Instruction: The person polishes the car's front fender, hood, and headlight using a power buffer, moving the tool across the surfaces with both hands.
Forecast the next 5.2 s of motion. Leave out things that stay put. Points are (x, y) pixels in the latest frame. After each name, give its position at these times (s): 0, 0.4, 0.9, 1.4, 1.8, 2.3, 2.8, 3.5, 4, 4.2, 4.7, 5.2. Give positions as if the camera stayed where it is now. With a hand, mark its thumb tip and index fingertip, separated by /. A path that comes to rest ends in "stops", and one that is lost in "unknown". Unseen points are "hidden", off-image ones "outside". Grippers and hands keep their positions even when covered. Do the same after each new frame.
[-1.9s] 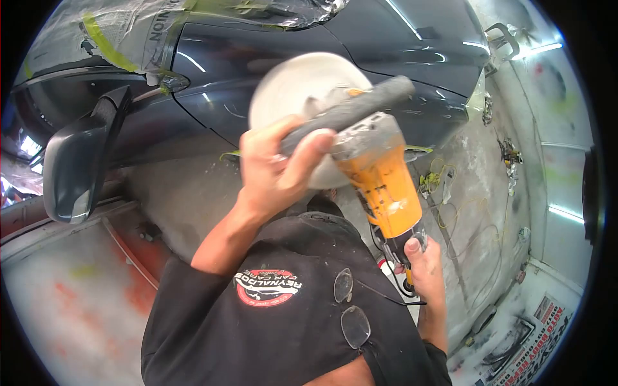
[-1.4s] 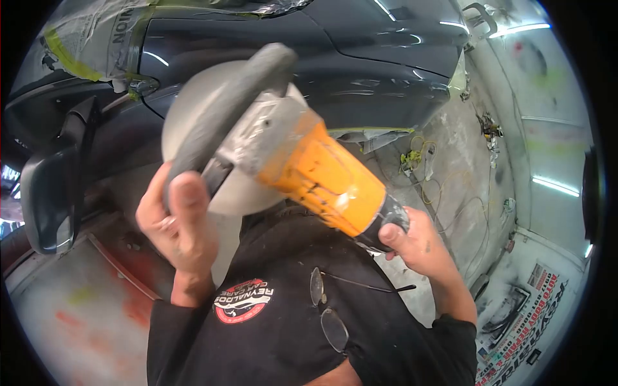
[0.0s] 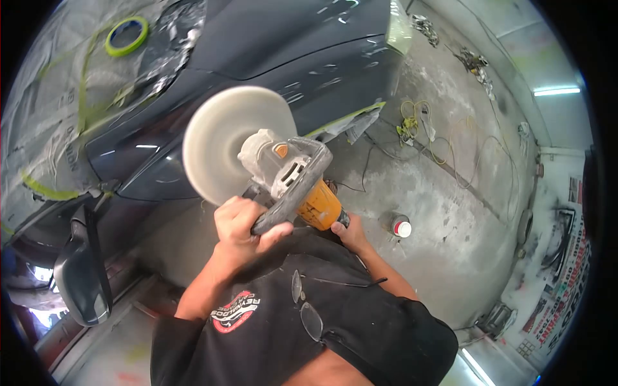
orange power buffer with white pad: (285, 176) (387, 122) (345, 134) (313, 141) (415, 98) (359, 126) (427, 88) (292, 174) (354, 143) (396, 116) (310, 167) (354, 148)
left hand: (293, 228)/(264, 217) (408, 133)/(387, 127) (370, 153)/(346, 146) (328, 176)/(299, 177) (448, 95)/(424, 85) (377, 132)/(348, 143) (451, 70)/(422, 67) (298, 213)/(276, 219) (369, 161)/(351, 159) (422, 124)/(398, 117) (321, 192)/(302, 193) (361, 161)/(343, 161)
right hand: (331, 225)/(329, 215) (400, 173)/(383, 184) (356, 186)/(345, 191) (340, 190)/(331, 188) (418, 143)/(399, 157) (378, 180)/(366, 190) (445, 134)/(428, 152) (331, 215)/(324, 210) (367, 190)/(353, 196) (398, 163)/(379, 173) (329, 211)/(322, 212) (366, 193)/(357, 199)

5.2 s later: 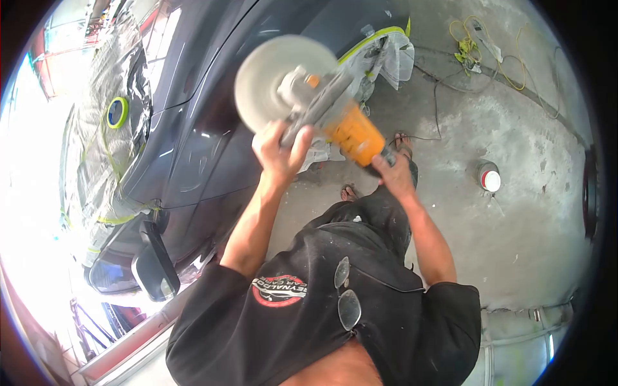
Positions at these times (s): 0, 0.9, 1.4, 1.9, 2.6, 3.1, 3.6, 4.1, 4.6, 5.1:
orange power buffer with white pad: (323, 108) (315, 127) (410, 19) (314, 111) (334, 64) (265, 133) (311, 114) (348, 64) (280, 150) (391, 18)
left hand: (311, 127)/(291, 134) (289, 141)/(278, 156) outside (300, 127)/(282, 136) (341, 60)/(308, 67) (253, 165)/(232, 168) (304, 132)/(281, 141) (342, 34)/(317, 34) (269, 174)/(251, 182) outside/(377, 5)
right hand: (373, 156)/(376, 163) (372, 176)/(379, 187) (447, 71)/(435, 99) (372, 161)/(375, 170) (383, 120)/(375, 137) (324, 178)/(328, 181) (361, 163)/(360, 171) (392, 112)/(381, 137) (334, 185)/(337, 193) (439, 79)/(428, 104)

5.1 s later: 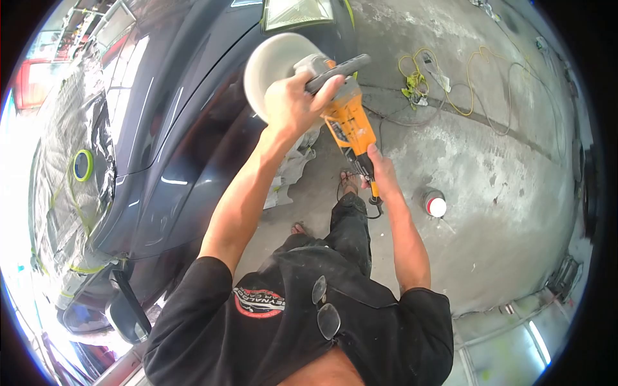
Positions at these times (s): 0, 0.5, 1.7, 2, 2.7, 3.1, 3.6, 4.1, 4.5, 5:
orange power buffer with white pad: (330, 95) (320, 82) (250, 206) (236, 231) (336, 109) (246, 214) (273, 180) (348, 81) (269, 171) (243, 210)
left hand: (340, 82)/(317, 87) (332, 69)/(304, 79) (219, 229)/(220, 237) (215, 253)/(213, 256) (335, 83)/(320, 86) (225, 240)/(218, 245) (254, 196)/(241, 202) (378, 55)/(348, 58) (261, 193)/(242, 190) (237, 243)/(221, 244)
right hand: (372, 146)/(362, 166) (367, 137)/(356, 158) (307, 244)/(328, 241) (289, 262)/(309, 254) (375, 154)/(366, 173) (298, 251)/(314, 245) (321, 224)/(325, 229) (384, 123)/(361, 141) (315, 212)/(313, 219) (290, 240)/(295, 238)

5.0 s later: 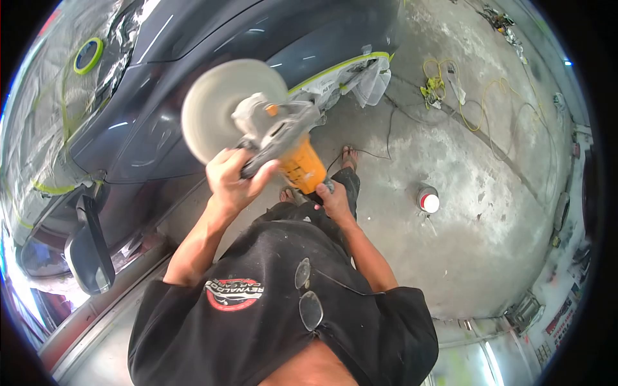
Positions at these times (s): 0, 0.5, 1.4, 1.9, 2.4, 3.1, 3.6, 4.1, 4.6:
orange power buffer with white pad: (278, 135) (379, 48) (188, 205) (251, 143) (186, 203) (215, 180) (177, 209) (200, 182) (158, 225)
left hand: (276, 164)/(254, 162) (423, 38)/(396, 23) (181, 245)/(170, 248) (241, 178)/(216, 175) (178, 245)/(163, 242) (205, 211)/(188, 203) (174, 249)/(159, 249) (182, 218)/(166, 207) (150, 264)/(140, 260)
right hand: (317, 185)/(314, 187) (411, 105)/(388, 114) (237, 228)/(248, 219) (288, 189)/(286, 194) (219, 231)/(221, 223) (246, 217)/(245, 215) (213, 237)/(211, 232) (241, 217)/(240, 216) (198, 252)/(209, 239)

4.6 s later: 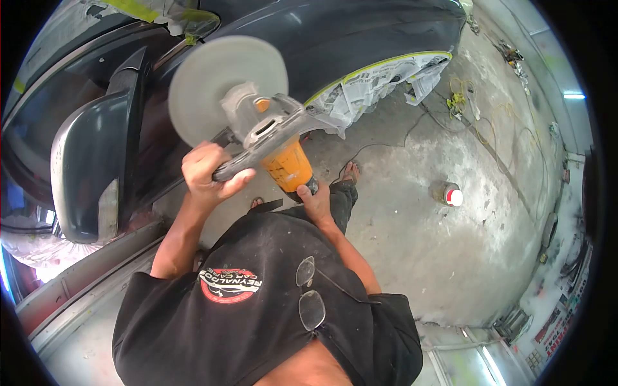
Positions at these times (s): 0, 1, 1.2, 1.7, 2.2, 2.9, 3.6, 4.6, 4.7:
orange power buffer with white pad: (263, 128) (256, 117) (275, 115) (364, 79) (238, 148) (261, 136) (392, 77) (404, 84) (385, 85)
left hand: (256, 171)/(226, 168) (244, 166)/(215, 163) (271, 162)/(243, 157) (393, 92)/(358, 80) (242, 195)/(218, 190) (274, 174)/(252, 170) (427, 86)/(395, 68) (434, 86)/(407, 71) (418, 96)/(389, 79)
right hand: (298, 185)/(302, 178) (301, 180)/(306, 174) (311, 177)/(311, 171) (374, 142)/(354, 150) (267, 193)/(266, 181) (280, 181)/(269, 176) (391, 129)/(369, 136) (401, 137)/(379, 144) (385, 143)/(365, 151)

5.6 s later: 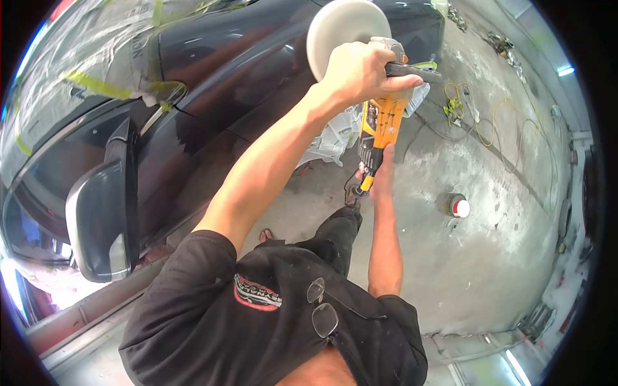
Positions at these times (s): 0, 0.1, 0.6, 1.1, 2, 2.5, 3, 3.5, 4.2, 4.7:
orange power buffer with white pad: (381, 85) (365, 88) (243, 173) (343, 116) (283, 161) (329, 146) (349, 144) (283, 161) (393, 87) (406, 94)
left hand: (417, 84)/(382, 72) (396, 95)/(356, 82) (241, 217)/(215, 215) (368, 131)/(335, 119) (294, 194)/(269, 190) (325, 159)/(305, 151) (349, 146)/(328, 140) (286, 195)/(260, 191) (427, 94)/(394, 86) (448, 96)/(412, 92)
right hand: (390, 146)/(365, 154) (377, 155)/(356, 164) (282, 216)/(281, 207) (353, 175)/(337, 181) (300, 210)/(294, 208) (342, 203)/(337, 205) (358, 200)/(345, 204) (309, 216)/(303, 215) (405, 148)/(386, 154) (430, 147)/(397, 157)

